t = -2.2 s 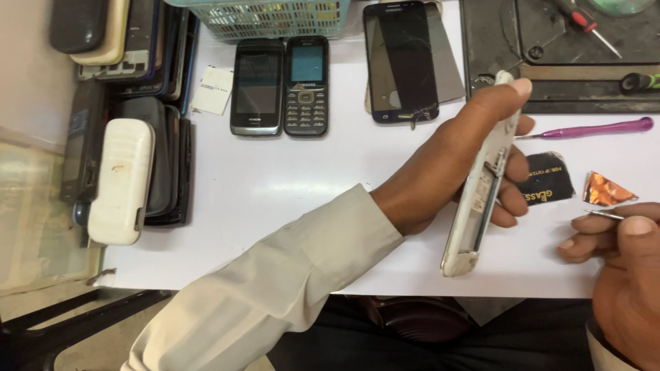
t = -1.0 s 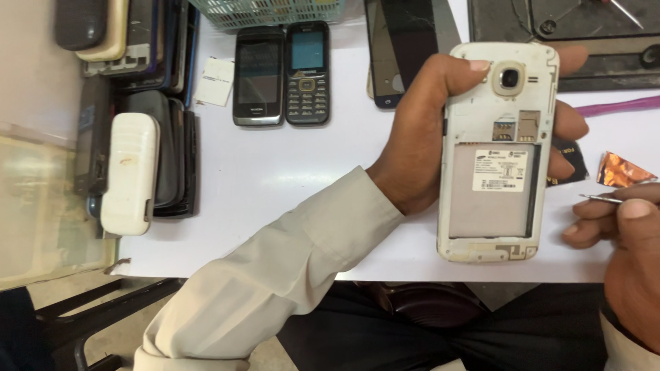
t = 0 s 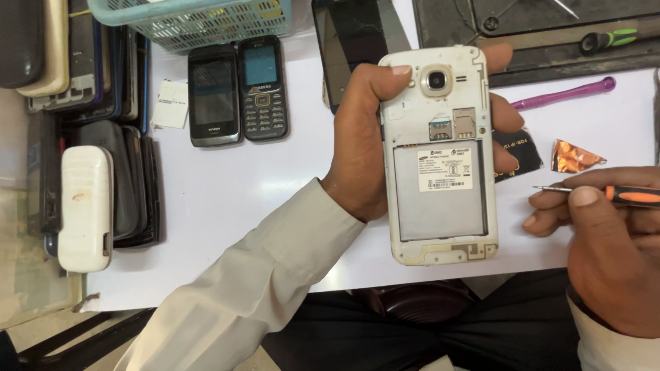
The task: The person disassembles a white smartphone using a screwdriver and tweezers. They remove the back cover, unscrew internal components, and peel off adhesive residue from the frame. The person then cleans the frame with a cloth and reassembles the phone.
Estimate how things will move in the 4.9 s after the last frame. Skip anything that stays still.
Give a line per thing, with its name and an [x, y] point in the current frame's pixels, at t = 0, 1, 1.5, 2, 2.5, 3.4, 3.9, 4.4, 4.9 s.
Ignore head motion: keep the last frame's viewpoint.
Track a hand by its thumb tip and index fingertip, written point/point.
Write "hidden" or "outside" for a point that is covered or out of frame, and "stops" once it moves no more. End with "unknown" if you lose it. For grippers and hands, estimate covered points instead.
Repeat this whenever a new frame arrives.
white smartphone: [438, 156] [433, 152] [428, 148] [430, 142] [426, 134] [433, 122] [434, 120] [436, 119] [440, 131]
orange and black screwdriver: [624, 195] [615, 201] [556, 269] [539, 276] [538, 279] [546, 269] [545, 266] [548, 273] [581, 271]
left hand: [400, 74]/[499, 63] [376, 62]/[463, 60] [373, 55]/[449, 59] [415, 74]/[465, 39] [423, 69]/[470, 46] [428, 58]/[485, 77] [428, 58]/[487, 82] [431, 48]/[491, 57] [406, 34]/[490, 26]
right hand: [585, 185]/[561, 188] [574, 194]/[563, 186] [482, 218]/[503, 180] [477, 228]/[501, 190] [473, 240]/[495, 204] [481, 227]/[497, 186] [483, 225]/[503, 189] [492, 223]/[490, 179] [520, 215]/[522, 189]

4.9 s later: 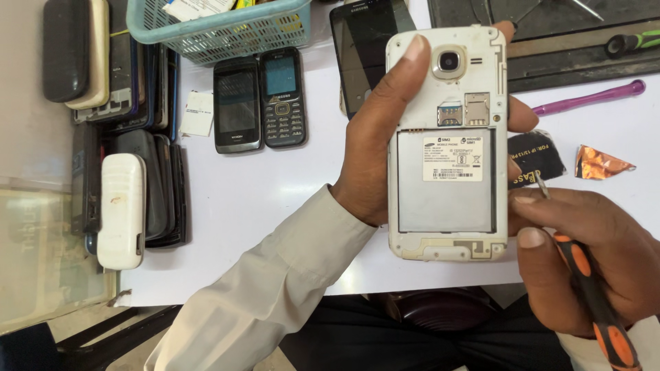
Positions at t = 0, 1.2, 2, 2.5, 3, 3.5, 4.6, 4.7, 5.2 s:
white smartphone: [448, 144] [480, 160] [488, 154] [491, 156] [504, 132] [501, 122] [492, 148] stops
orange and black screwdriver: [588, 283] [588, 306] [603, 300] [585, 303] [603, 273] [622, 256] [622, 282] [619, 280] [609, 273]
left hand: [412, 58]/[497, 44] [474, 119]/[490, 94] [481, 130]/[478, 88] [488, 132]/[482, 67] [474, 117]/[476, 53] [453, 133]/[469, 56] [458, 142]/[447, 38] [459, 142]/[446, 36] [468, 150]/[452, 34]
right hand: [529, 226]/[529, 201] [526, 251]/[529, 210] [542, 258]/[538, 215] [516, 258]/[530, 214] [550, 217]/[550, 186] [560, 203]/[546, 174] [563, 220]/[536, 204] [560, 220]/[536, 202] [548, 217]/[530, 209]

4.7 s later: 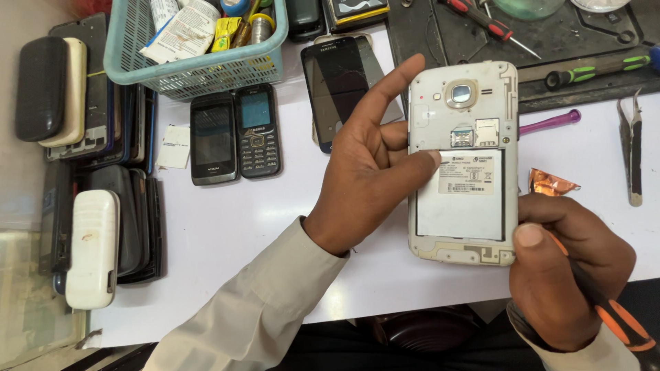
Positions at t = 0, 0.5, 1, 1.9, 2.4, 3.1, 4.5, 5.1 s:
orange and black screwdriver: [589, 286] [579, 280] [569, 277] [590, 264] [594, 262] [584, 258] [580, 264] [580, 269]
left hand: [430, 160]/[412, 63] [439, 168]/[417, 61] [454, 169]/[409, 64] [408, 171]/[416, 61] [417, 160]/[413, 56] [419, 157]/[423, 74] [433, 159]/[428, 76] [436, 156]/[428, 83]
right hand: [530, 231]/[508, 215] [519, 229]/[503, 221] [502, 230]/[493, 215] [527, 220]/[504, 214] [533, 216]/[509, 211] [523, 218]/[503, 210] [513, 221]/[499, 210] [508, 226]/[494, 217]

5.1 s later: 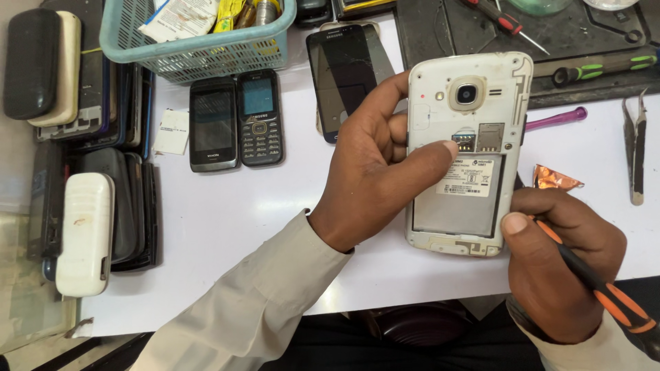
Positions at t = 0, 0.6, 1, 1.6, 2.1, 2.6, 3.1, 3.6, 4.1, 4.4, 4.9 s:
white smartphone: [467, 155] [462, 158] [457, 160] [448, 187] [432, 237] [419, 245] [419, 247] [419, 248] [418, 244] stops
orange and black screwdriver: [585, 270] [576, 263] [569, 263] [560, 280] outside [541, 290] [531, 263] [490, 313] [479, 298] [535, 280] [519, 300]
left hand: [447, 150]/[440, 76] [410, 138]/[426, 77] [393, 127]/[433, 79] [400, 158]/[417, 95] [423, 214]/[433, 158] [427, 273]/[404, 183] [428, 288]/[397, 191] [428, 288]/[402, 202] [428, 286]/[400, 201] [431, 283]/[402, 196] [434, 287]/[407, 199]
right hand: [514, 225]/[498, 217] [509, 221]/[498, 213] [501, 216]/[493, 201] [498, 234]/[485, 228] [587, 213]/[554, 192] [484, 267]/[485, 236] [468, 249]/[469, 226] [454, 287]/[465, 268] [459, 281]/[463, 254] [505, 278]/[487, 234] [487, 278]/[471, 246]

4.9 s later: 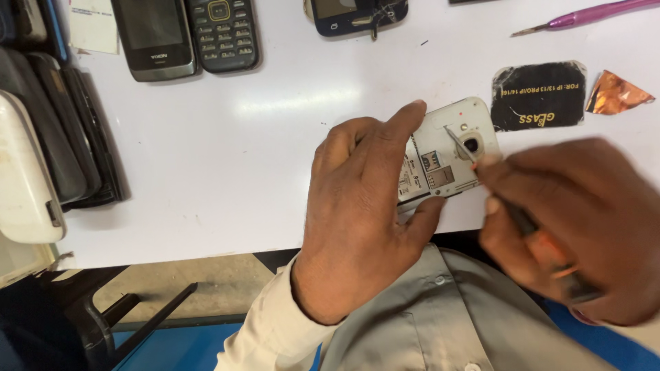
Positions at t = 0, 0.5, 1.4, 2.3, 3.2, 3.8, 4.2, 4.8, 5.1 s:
white smartphone: [425, 158] [429, 156] [439, 140] [409, 160] [406, 148] [412, 157] [437, 146] [496, 182] [488, 184]
orange and black screwdriver: [523, 222] [467, 230] [451, 228] [462, 209] outside [402, 9] [409, 17] stops
small orange adhesive tape piece: hidden hidden hidden [427, 111] [427, 111] [427, 111] [427, 111] [427, 111] [448, 170]
left hand: [432, 205]/[415, 107] [432, 200]/[415, 103] [389, 148]/[383, 146] [400, 111]/[394, 96] [408, 194]/[371, 120] [386, 160]/[377, 145] [413, 172]/[401, 150] [434, 179]/[420, 95] [444, 178]/[429, 101]
right hand: [491, 197]/[481, 163] [448, 195]/[458, 178] [430, 194]/[437, 173] [441, 190]/[460, 166] [542, 38]/[543, 27] [424, 14]/outside [537, 106]/[522, 70] [504, 193]/[512, 171] [496, 203]/[520, 202]

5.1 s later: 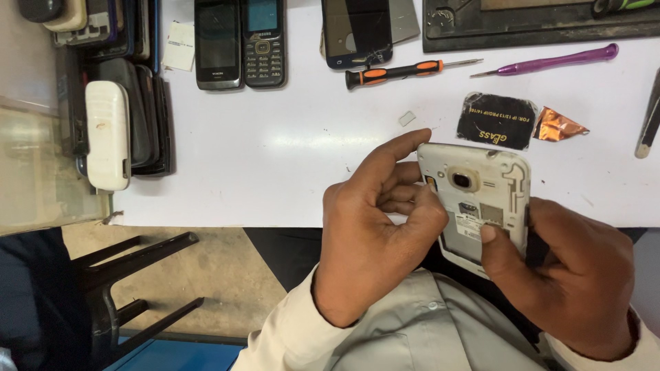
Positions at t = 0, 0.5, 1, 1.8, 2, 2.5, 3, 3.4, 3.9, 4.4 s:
white smartphone: [475, 209] [470, 211] [494, 199] [523, 177] [521, 180] [522, 203] [512, 211] [503, 212] [512, 218] [509, 228]
small orange adhesive tape piece: [431, 183] [428, 186] [432, 199] [391, 156] [379, 155] [349, 151] stops
left hand: [432, 195]/[423, 134] [423, 192]/[420, 147] [422, 185]/[431, 143] [378, 162]/[378, 119] [355, 145]/[346, 104] [468, 180]/[475, 171] [470, 201]/[467, 184] [486, 217]/[452, 201] [487, 224]/[463, 193] [471, 233]/[473, 184]
right hand: [487, 232]/[510, 234] [484, 229]/[511, 242] [509, 209]/[502, 188] [541, 184]/[520, 161] [541, 190]/[522, 162] [547, 208]/[520, 181] [536, 214]/[513, 186] [517, 224]/[512, 200] [527, 234]/[525, 203] [580, 224]/[536, 206]

